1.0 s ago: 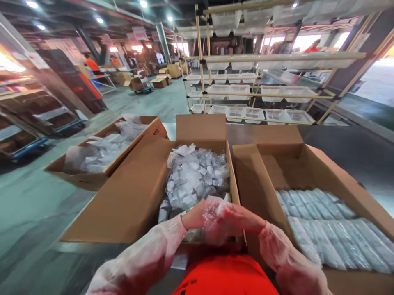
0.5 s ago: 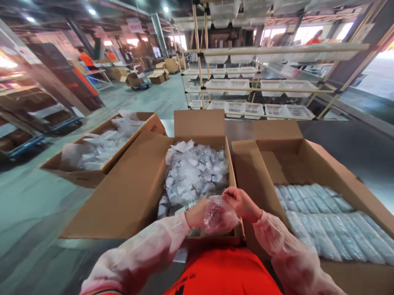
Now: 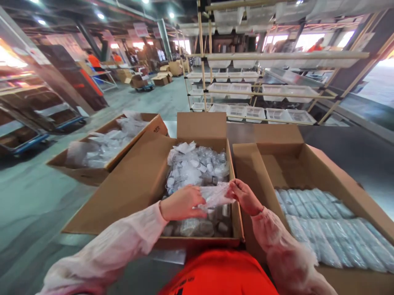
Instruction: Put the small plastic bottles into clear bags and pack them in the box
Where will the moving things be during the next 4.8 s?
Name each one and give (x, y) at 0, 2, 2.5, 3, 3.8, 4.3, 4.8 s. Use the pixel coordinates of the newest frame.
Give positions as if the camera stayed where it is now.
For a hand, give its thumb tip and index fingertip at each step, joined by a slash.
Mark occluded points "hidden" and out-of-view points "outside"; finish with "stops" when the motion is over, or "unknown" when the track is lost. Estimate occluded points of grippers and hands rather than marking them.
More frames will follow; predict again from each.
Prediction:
clear bubble wrap bag: (214, 196) (228, 203) hidden hidden hidden hidden hidden
clear bubble wrap bag: hidden hidden hidden hidden (217, 170) (222, 174) (220, 184)
small white plastic bottle: (208, 199) (228, 203) hidden hidden hidden hidden hidden
right hand: (230, 183)/(229, 187) (233, 213)/(236, 202) unknown

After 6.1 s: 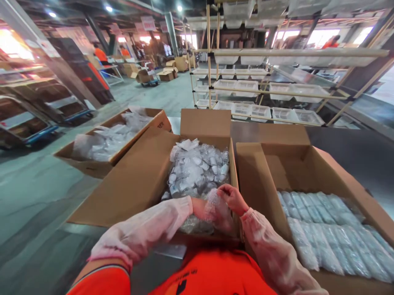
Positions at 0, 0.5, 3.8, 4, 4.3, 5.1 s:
clear bubble wrap bag: (218, 211) (206, 198) hidden hidden hidden hidden
left hand: (223, 214)/(217, 212) (212, 179)/(215, 175) (194, 212)/(199, 201) (189, 197)/(198, 196) (187, 196)/(192, 187) (207, 192)/(214, 182)
right hand: (216, 191)/(217, 194) (217, 201)/(218, 194) (224, 196)/(222, 198) (219, 201)/(218, 203) (219, 201)/(218, 204) (221, 186)/(221, 183)

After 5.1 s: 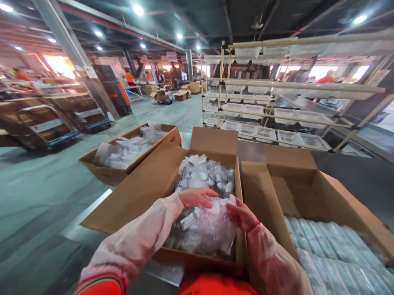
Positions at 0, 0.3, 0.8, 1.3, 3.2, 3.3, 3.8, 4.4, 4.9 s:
clear bubble wrap bag: (218, 220) (222, 206) (234, 190) (233, 195) hidden hidden hidden hidden hidden
clear bubble wrap bag: hidden hidden hidden hidden hidden hidden hidden (223, 212) (214, 203)
left hand: (213, 208)/(220, 200) (218, 206)/(217, 205) (210, 176)/(215, 173) unknown
right hand: (226, 204)/(226, 201) (231, 202)/(228, 198) (239, 199)/(231, 199) (237, 210)/(234, 206) unknown

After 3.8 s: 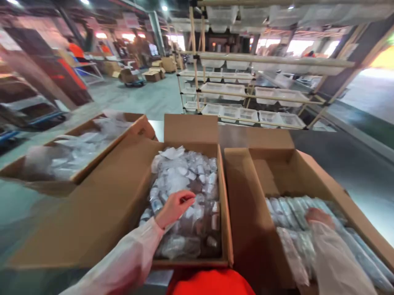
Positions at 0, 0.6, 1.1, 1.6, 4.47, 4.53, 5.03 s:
clear bubble wrap bag: hidden (204, 209) (191, 205) (199, 205) (193, 234) (191, 236) (207, 196)
left hand: (194, 200)/(195, 199) (200, 209)/(196, 210) (193, 182)/(189, 185) (187, 209)/(188, 216) unknown

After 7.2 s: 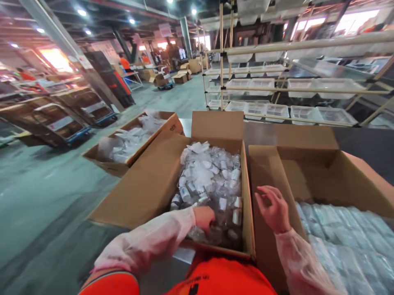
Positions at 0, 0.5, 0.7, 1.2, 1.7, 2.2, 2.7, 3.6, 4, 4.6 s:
clear bubble wrap bag: hidden (211, 217) (216, 199) (223, 192) (231, 209) (232, 208) (326, 221) hidden hidden hidden
clear bubble wrap bag: hidden hidden hidden hidden hidden hidden hidden (224, 178) (231, 211) (247, 195)
left hand: (216, 227)/(214, 224) (214, 204)/(216, 209) (212, 188)/(217, 195) (216, 186)/(220, 200) (223, 211)/(226, 206) (230, 202)/(232, 203) (211, 186)/(213, 184) (224, 154)/(225, 158) (227, 186)/(234, 191) (213, 158)/(216, 159)

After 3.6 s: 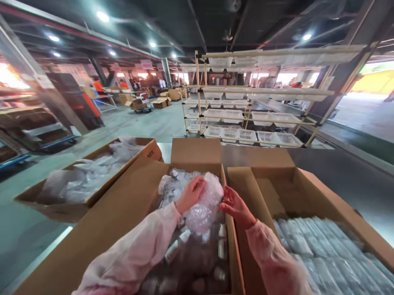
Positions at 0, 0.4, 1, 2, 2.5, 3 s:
clear bubble wrap bag: (205, 205) (214, 242) (228, 220) (237, 224) (221, 234) (205, 243)
left hand: (204, 180)/(205, 184) (209, 214)/(216, 218) (193, 185)/(196, 185) unknown
right hand: (220, 206)/(221, 194) (221, 219)/(220, 216) (240, 224)/(241, 226) (252, 228)/(250, 226) unknown

